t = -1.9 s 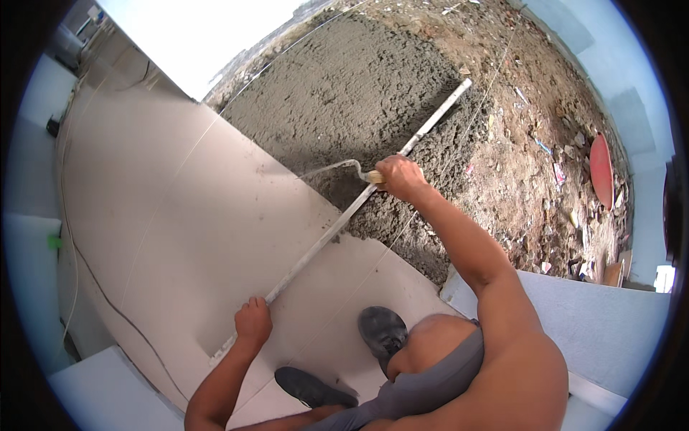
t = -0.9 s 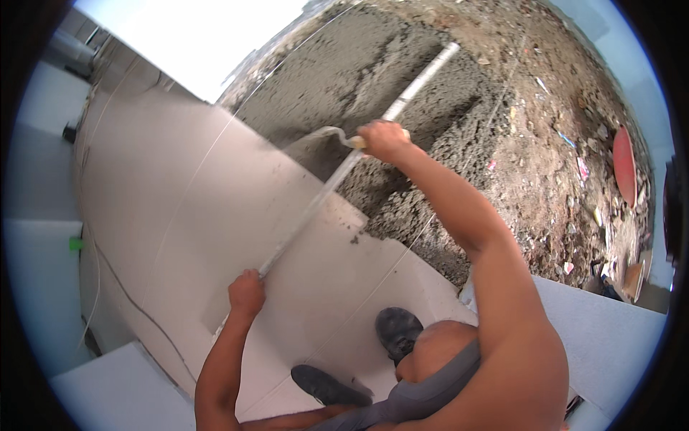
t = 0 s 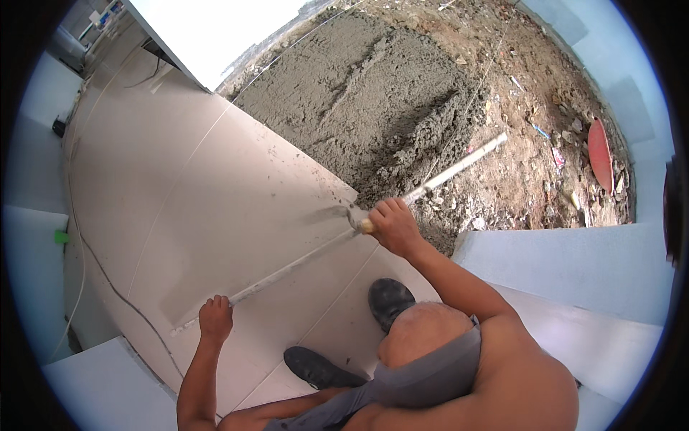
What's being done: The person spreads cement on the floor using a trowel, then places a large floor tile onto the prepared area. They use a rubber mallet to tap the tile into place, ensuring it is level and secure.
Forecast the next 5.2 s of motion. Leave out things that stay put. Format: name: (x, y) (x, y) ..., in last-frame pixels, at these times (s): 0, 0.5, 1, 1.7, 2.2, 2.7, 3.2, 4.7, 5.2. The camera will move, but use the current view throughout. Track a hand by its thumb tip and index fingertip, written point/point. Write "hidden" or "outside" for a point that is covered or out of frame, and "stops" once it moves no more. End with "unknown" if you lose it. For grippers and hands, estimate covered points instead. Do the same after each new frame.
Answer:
long metal straightedge: (338, 239) (336, 225) (327, 189) (320, 162) (343, 179) (332, 151) (329, 208) (351, 192) (324, 156)
wooden-handled pointed trowel: (344, 211) (338, 201) (320, 160) (313, 122) (344, 138) (326, 107) (368, 132) (369, 132) (326, 105)
left hand: (230, 308)/(225, 304) (229, 300)/(225, 296) (224, 278)/(220, 275) (232, 265)/(224, 260) (238, 274)/(231, 269) (244, 258)/(237, 253) (259, 271)/(254, 268) (259, 273)/(254, 269) (244, 262)/(237, 258)
right hand: (368, 231)/(375, 220) (361, 218)/(362, 207) (347, 179)/(352, 170) (342, 146)/(348, 133) (368, 166)/(374, 153) (356, 133)/(359, 122) (397, 164)/(397, 149) (393, 167)/(396, 149) (352, 136)/(355, 117)

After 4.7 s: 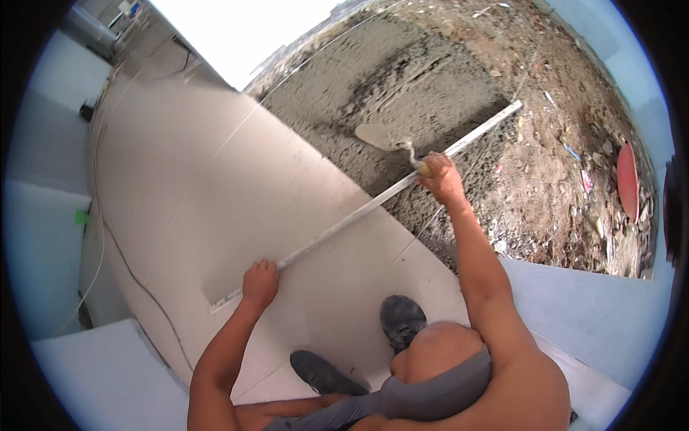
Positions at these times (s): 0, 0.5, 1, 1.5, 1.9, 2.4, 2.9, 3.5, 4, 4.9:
long metal straightedge: (374, 204) (349, 165) (315, 118) (259, 88) (212, 65) (191, 71) (182, 82) (187, 93) (185, 85) (169, 77)
wooden-handled pointed trowel: (396, 143) (354, 113) (303, 72) (425, 73) (385, 108) (364, 111) (343, 134) (318, 111) (322, 135) (382, 188)
left hand: (276, 275)/(271, 272) (262, 263)/(256, 259) (241, 198)/(230, 189) (160, 181)/(152, 183) (119, 165)/(112, 169) (122, 156)/(110, 157) (120, 141)/(112, 149) (121, 146)/(115, 152) (120, 137)/(116, 149) (112, 144)/(107, 155)
right hand: (418, 181)/(422, 162) (379, 146)/(383, 127) (341, 98)/(347, 80) (428, 108)/(432, 116) (393, 133)/(402, 129) (377, 136)/(386, 132) (358, 158)/(365, 150) (334, 106)/(341, 105) (340, 133)/(349, 143) (405, 176)/(417, 186)

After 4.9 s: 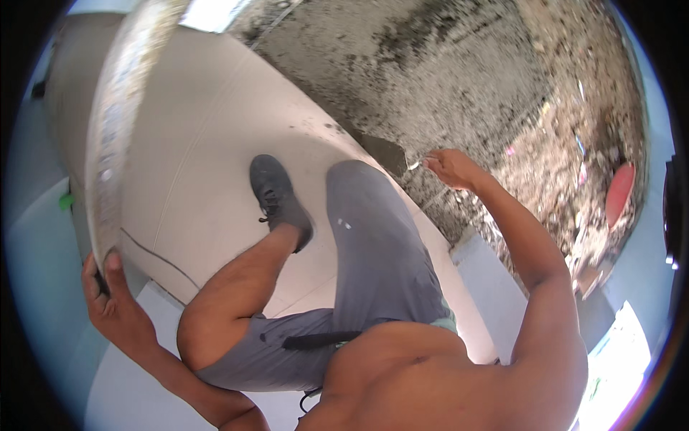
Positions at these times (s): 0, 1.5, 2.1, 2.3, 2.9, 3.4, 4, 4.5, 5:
long metal straightedge: (116, 97) outside outside outside outside outside outside outside outside
wooden-handled pointed trowel: (397, 162) (433, 67) (489, 16) (430, 34) (446, 8) (456, 48) (512, 39) outside outside
left hand: (107, 255)/(102, 251) (108, 196)/(106, 191) (110, 168)/(106, 163) (112, 163)/(107, 162) (115, 159)/(106, 168) (117, 156)/(98, 160) (112, 157)/(100, 165) (113, 157)/(102, 167) (108, 162)/(101, 162)
right hand: (424, 160)/(432, 163) (459, 72)/(463, 67) (499, 31)/(501, 36) (454, 40)/(451, 47) (465, 21)/(462, 25) (481, 58)/(481, 59) (508, 44)/(500, 49) outside outside

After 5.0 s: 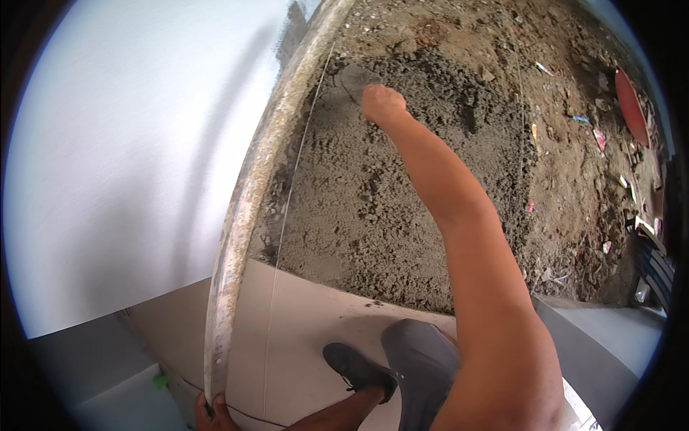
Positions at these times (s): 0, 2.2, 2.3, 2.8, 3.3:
long metal straightedge: (250, 189) (238, 201) (240, 199) (235, 213) (232, 219)
wooden-handled pointed trowel: (363, 87) (426, 144) (441, 126) (366, 90) (399, 107)
left hand: (214, 396)/(206, 391) (216, 404)/(206, 403) (215, 405)/(207, 402) (220, 409)/(210, 408) (217, 405)/(212, 402)
right hand: (373, 104)/(373, 103) (450, 151)/(452, 156) (466, 127)/(466, 133) (363, 100)/(370, 113) (411, 132)/(417, 125)

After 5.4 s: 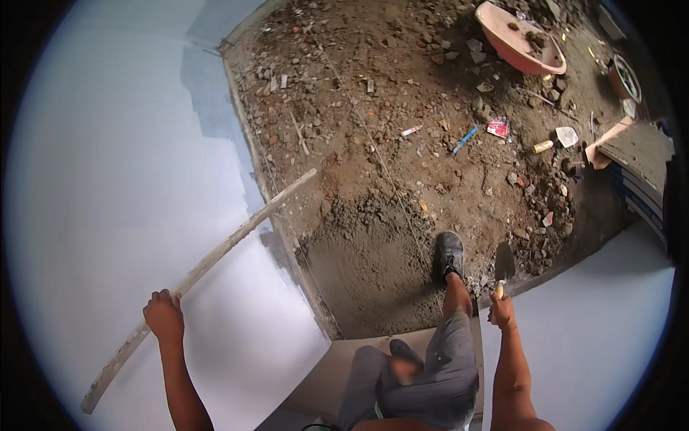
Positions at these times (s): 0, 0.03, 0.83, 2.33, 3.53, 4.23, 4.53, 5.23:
long metal straightedge: (199, 269) (196, 258) (215, 174) hidden hidden (205, 158) stops
wooden-handled pointed trowel: (503, 273) (504, 273) (441, 154) hidden (407, 126) stops
large beige floor tile: (642, 152) (642, 152) (642, 152) (642, 152) (647, 155) (632, 105) (621, 93) (608, 68)
left hand: (176, 296)/(168, 298) (170, 284)/(163, 287) (162, 178)/(156, 181) unknown
right hand: (492, 292)/(494, 302) (495, 292)/(496, 302) (430, 161)/(443, 169) (666, 229)/(660, 226) (668, 215)/(666, 211) unknown

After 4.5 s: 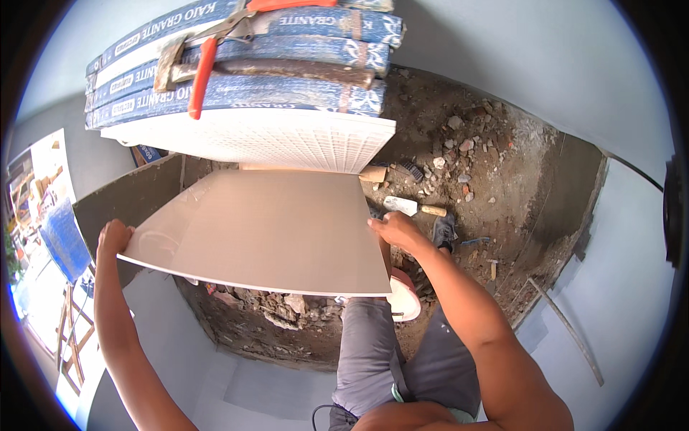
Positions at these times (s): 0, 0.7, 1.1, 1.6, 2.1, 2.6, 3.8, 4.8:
large beige floor tile: (274, 226) (295, 260) (388, 280) (532, 250) (562, 220) (569, 197) (564, 186) (546, 169)
left hand: (130, 229)/(122, 234) (179, 348)/(170, 344) (276, 404)/(248, 397) (543, 277)/(532, 276) (572, 242)/(563, 251) (576, 228)/(569, 235) (567, 224)/(563, 235) (539, 210)/(530, 217)
right hand: (371, 222)/(384, 231) (389, 229)/(390, 238) (471, 259)/(468, 262) (573, 282)/(567, 290) (599, 244)/(592, 252) (606, 203)/(602, 207) (603, 197)/(600, 206) (588, 196)/(584, 199)

